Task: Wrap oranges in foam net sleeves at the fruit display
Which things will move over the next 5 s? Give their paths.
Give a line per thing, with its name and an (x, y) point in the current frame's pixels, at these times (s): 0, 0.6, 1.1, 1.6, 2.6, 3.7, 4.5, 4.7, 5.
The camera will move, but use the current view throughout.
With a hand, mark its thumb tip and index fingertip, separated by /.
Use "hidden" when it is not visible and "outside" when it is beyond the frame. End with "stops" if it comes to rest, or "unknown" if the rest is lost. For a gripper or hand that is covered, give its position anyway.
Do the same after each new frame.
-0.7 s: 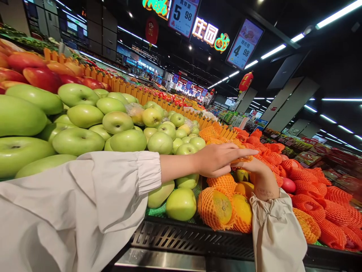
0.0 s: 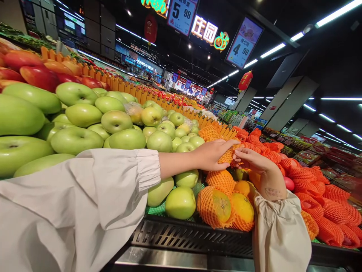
yellow-orange orange: (231, 156) (226, 158) (224, 158) (234, 154) (239, 144) (224, 159) (225, 142) (228, 146) (241, 145)
orange foam net sleeve: (227, 155) (227, 158) (223, 160) (233, 156) (237, 150) (223, 163) (222, 146) (223, 146) (235, 148)
left hand: (228, 164)/(239, 144) (223, 168)/(241, 143) (223, 169)/(240, 141) (234, 166)/(241, 139) (235, 162)/(232, 132) (228, 142)/(225, 145) (228, 157)/(222, 132) (225, 161)/(224, 134) (223, 155)/(222, 136)
right hand: (232, 152)/(235, 159) (228, 172)/(235, 172) (224, 152)/(225, 159) (234, 144)/(227, 147) (249, 136)/(239, 138) (224, 160)/(221, 149) (238, 138)/(234, 131) (219, 158)/(226, 135) (232, 148)/(244, 134)

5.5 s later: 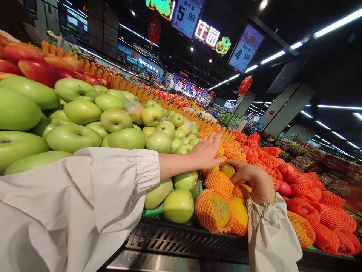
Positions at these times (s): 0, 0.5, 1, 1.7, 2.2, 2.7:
left hand: (220, 158)/(220, 136) (218, 160)/(220, 139) (216, 164)/(216, 150) (227, 129)/(223, 129) unknown
right hand: (232, 180)/(220, 169) (242, 149)/(243, 145) (228, 161)/(234, 154) (252, 148)/(268, 144) (263, 148)/(276, 138) (256, 146)/(263, 136)

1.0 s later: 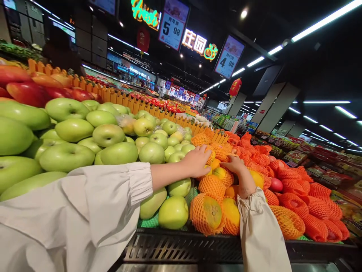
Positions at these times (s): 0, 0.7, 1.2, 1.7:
left hand: (209, 168)/(208, 155) (217, 133)/(214, 133) unknown
right hand: (221, 163)/(227, 156) (242, 149)/(255, 145) (250, 149)/(259, 139) (244, 148)/(250, 138)

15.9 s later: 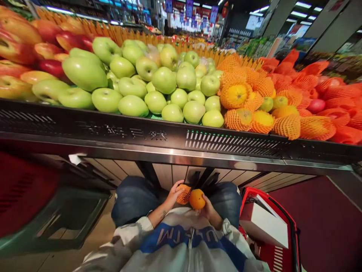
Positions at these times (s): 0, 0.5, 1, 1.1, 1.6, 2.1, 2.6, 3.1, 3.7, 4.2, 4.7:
orange foam net sleeve: (183, 194) (191, 196) (195, 198) (195, 196) (196, 190) (194, 191) (193, 194) (201, 193) (199, 194) (198, 194) (193, 202)
left hand: (186, 189)/(184, 182) (190, 192)/(194, 183) (196, 191)/(198, 185) (196, 194)/(197, 185) (196, 207)/(194, 188) (195, 208)/(191, 188) (195, 210)/(193, 189) (197, 204)/(196, 190) (190, 194)/(191, 195) (187, 193)/(187, 196) (187, 189)/(186, 195)

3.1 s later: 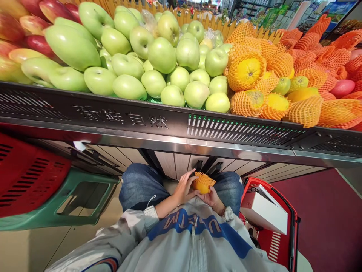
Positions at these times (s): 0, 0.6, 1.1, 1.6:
orange foam net sleeve: (204, 181) (201, 182) (200, 182) (195, 189)
left hand: (199, 191)/(199, 178) (193, 181)/(194, 182) (190, 180)/(190, 183) (189, 176)/(189, 183)
right hand: (207, 187)/(199, 183) (203, 192)/(197, 185) (200, 193)/(200, 182) (199, 198)/(197, 180)

